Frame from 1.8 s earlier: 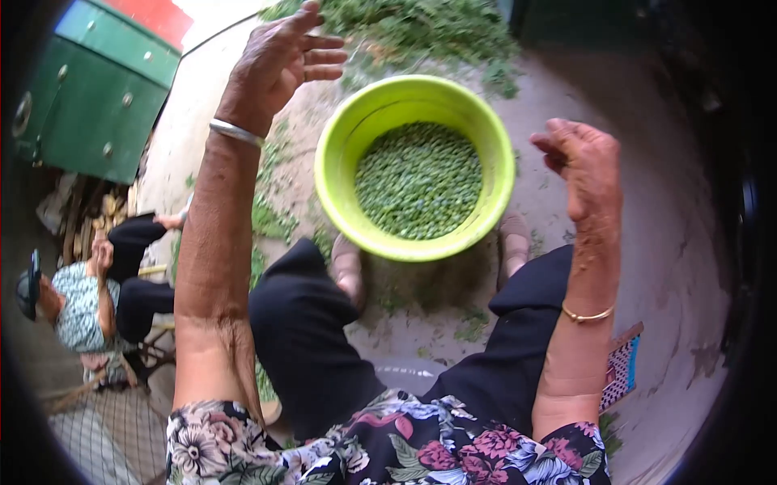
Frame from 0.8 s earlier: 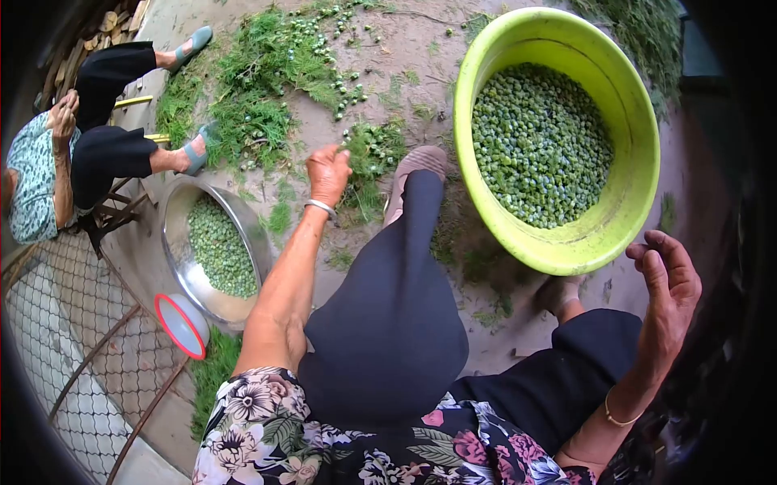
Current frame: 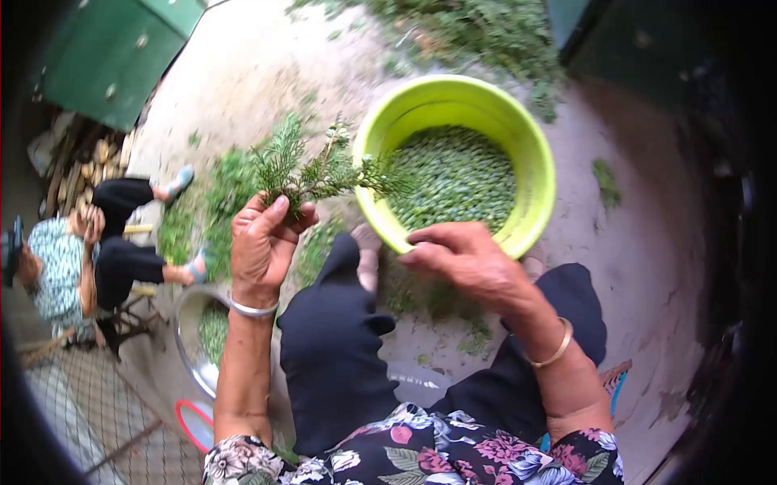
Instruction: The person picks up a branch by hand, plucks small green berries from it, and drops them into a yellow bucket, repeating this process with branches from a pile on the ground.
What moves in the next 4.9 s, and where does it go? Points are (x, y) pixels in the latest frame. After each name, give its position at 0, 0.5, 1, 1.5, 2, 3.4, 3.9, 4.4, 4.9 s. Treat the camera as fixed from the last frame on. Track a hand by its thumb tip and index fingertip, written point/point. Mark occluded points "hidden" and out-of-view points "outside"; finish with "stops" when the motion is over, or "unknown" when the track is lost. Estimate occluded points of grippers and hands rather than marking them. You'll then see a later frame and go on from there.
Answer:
large cypress branch with berries: (318, 173) (584, 187) (625, 193) (605, 185) (594, 186) (595, 192) (609, 193) (589, 187) (591, 200)
left hand: (280, 203)/(276, 200) (550, 274)/(553, 266) (543, 182)/(543, 173) (560, 185)/(554, 162) (560, 185)/(558, 176) (551, 157)/(555, 158) (505, 128)/(512, 135) (539, 163)/(534, 175) (542, 152)/(545, 153)
right hand: (419, 244)/(415, 249) (602, 174)/(583, 158) (624, 196)/(616, 172) (602, 192)/(592, 179) (592, 188)/(584, 183) (592, 206)/(579, 179) (600, 208)/(594, 177) (586, 209)/(578, 183) (582, 216)/(571, 198)

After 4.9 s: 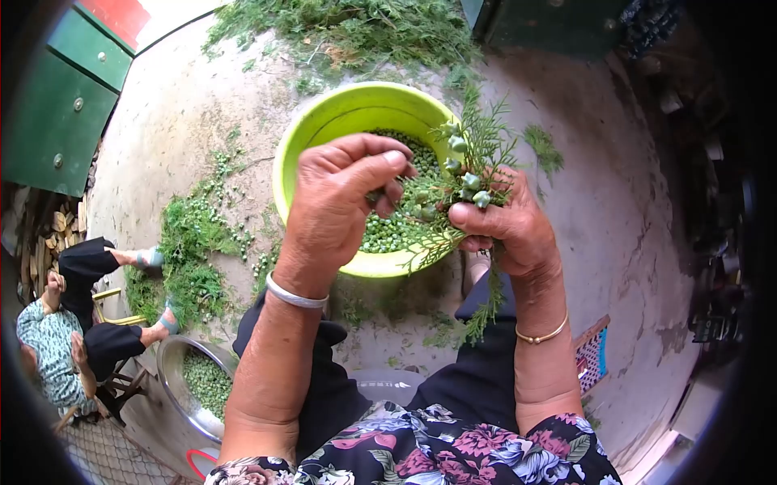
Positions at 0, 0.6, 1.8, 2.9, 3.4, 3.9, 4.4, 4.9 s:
large cypress branch with berries: (465, 188) (473, 192) (457, 194) (460, 186) (455, 182) (482, 180) (478, 174) (476, 176)
left hand: (395, 155)/(404, 153) (437, 189)/(445, 205) (401, 189)/(403, 185) (430, 203)/(432, 192) (405, 183)/(403, 172) (369, 144)/(362, 120) (456, 226)/(457, 194) (463, 214)/(455, 200)
right hand: (455, 208)/(444, 190) (461, 209)/(450, 192) (452, 204)/(447, 200) (451, 177)/(433, 174) (460, 184)/(437, 168) (485, 163)/(467, 143) (485, 151)/(459, 140) (488, 154)/(450, 139)

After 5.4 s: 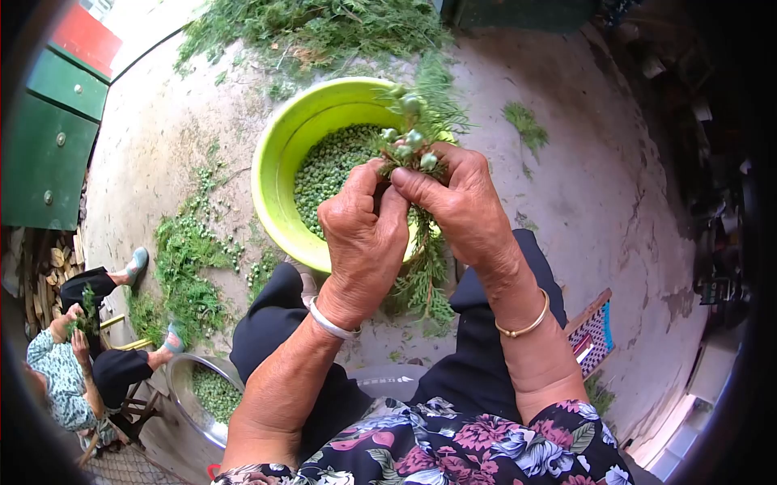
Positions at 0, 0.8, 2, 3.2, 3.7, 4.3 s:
large cypress branch with berries: (419, 164) (410, 178) (426, 180) (424, 179) (404, 215) (417, 206)
left hand: (396, 182)/(398, 172) (330, 145)/(340, 156) (399, 195)/(397, 190) (340, 158)/(344, 145) (402, 185)/(382, 170) (362, 178)/(366, 164)
right hand: (404, 172)/(390, 162) (415, 168)/(405, 164) (418, 149)/(407, 151) (410, 179)/(398, 184) (410, 201)/(400, 207) (404, 189)/(392, 200)

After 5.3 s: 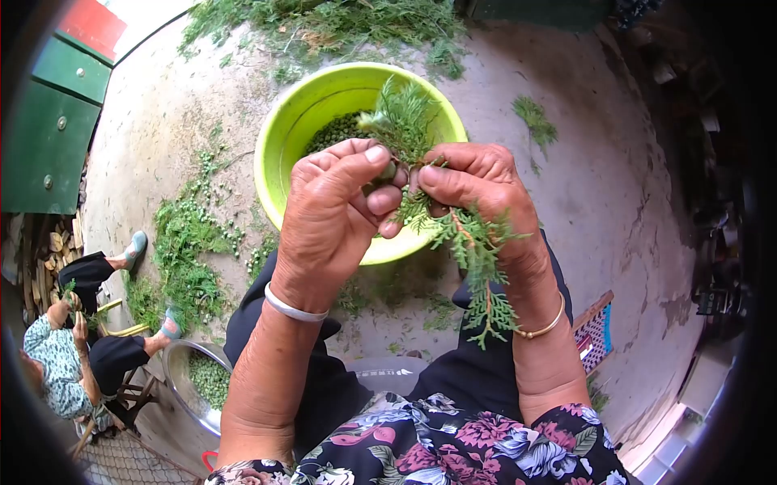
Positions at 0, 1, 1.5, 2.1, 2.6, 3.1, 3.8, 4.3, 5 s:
large cypress branch with berries: (435, 196) (429, 183) (427, 180) (472, 173) (499, 179) (394, 233) hidden hidden hidden
thin flat cypress sprig: hidden hidden hidden hidden hidden hidden (259, 277) (257, 286) (221, 288)
left hand: (378, 148)/(387, 156) (368, 152)/(365, 136) (317, 123)/(322, 105) (308, 125)/(314, 117) (444, 226)/(431, 242) (363, 214)/(347, 233) (255, 282)/(253, 284) (246, 279)/(246, 278) (229, 300)/(235, 300)
right hand: (423, 179)/(412, 190) (405, 189)/(392, 186) (412, 182)/(399, 186) (441, 156)/(421, 176) (507, 110)/(467, 100) (534, 114)/(522, 119) (427, 150)/(425, 153) (350, 219)/(363, 211) (314, 245)/(315, 230)

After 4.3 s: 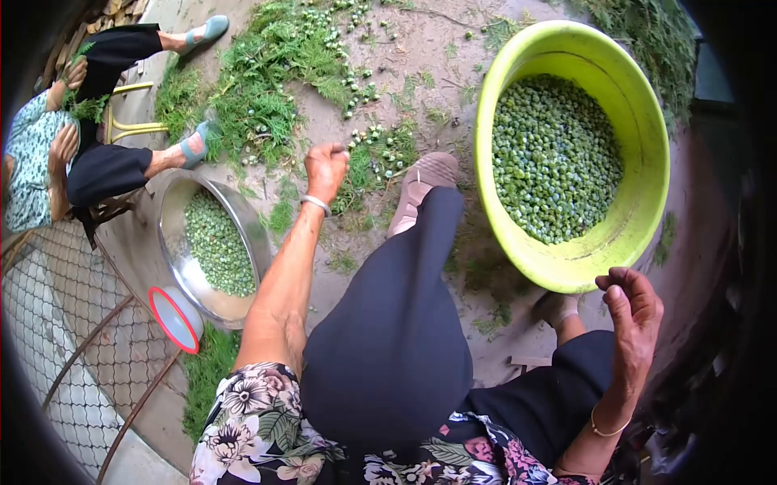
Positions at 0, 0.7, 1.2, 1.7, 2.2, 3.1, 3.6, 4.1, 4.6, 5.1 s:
thin flat cypress sprig: (352, 172) (318, 160) (568, 331) (651, 364) (584, 334) (271, 197) (290, 209) (328, 25) hidden hidden
left hand: (344, 156)/(343, 153) (321, 184)/(327, 187) (431, 412)/(465, 390) (589, 424)/(585, 407) (537, 382)/(538, 386) (286, 217)/(278, 211) (297, 218)/(292, 224) (330, 73)/(328, 52) (343, 198)/(330, 191) (333, 186)/(330, 189)
right hand: (614, 286)/(613, 275) (585, 297)/(592, 273) (621, 390)/(644, 341) (641, 376)/(658, 349) (665, 341)/(653, 333) (610, 266)/(616, 236) (600, 274)/(604, 246) (600, 294)/(610, 265) (589, 295)/(599, 266) (580, 286)/(589, 259)

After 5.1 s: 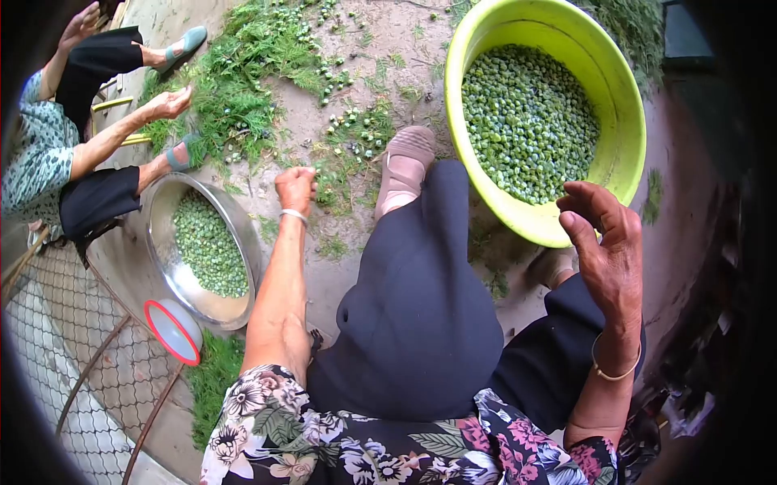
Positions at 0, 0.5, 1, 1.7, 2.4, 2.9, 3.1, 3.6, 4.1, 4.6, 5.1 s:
small cypress sprig with berry cluster: (322, 188) (370, 155) (701, 263) (706, 251) (702, 256) (695, 255) (697, 257) (698, 288) (695, 264) (681, 267) (676, 276)
left hand: (316, 171)/(313, 174) (358, 133)/(363, 133) (739, 277)/(724, 303) unknown
right hand: (568, 216)/(571, 189) (582, 237)/(590, 191) unknown

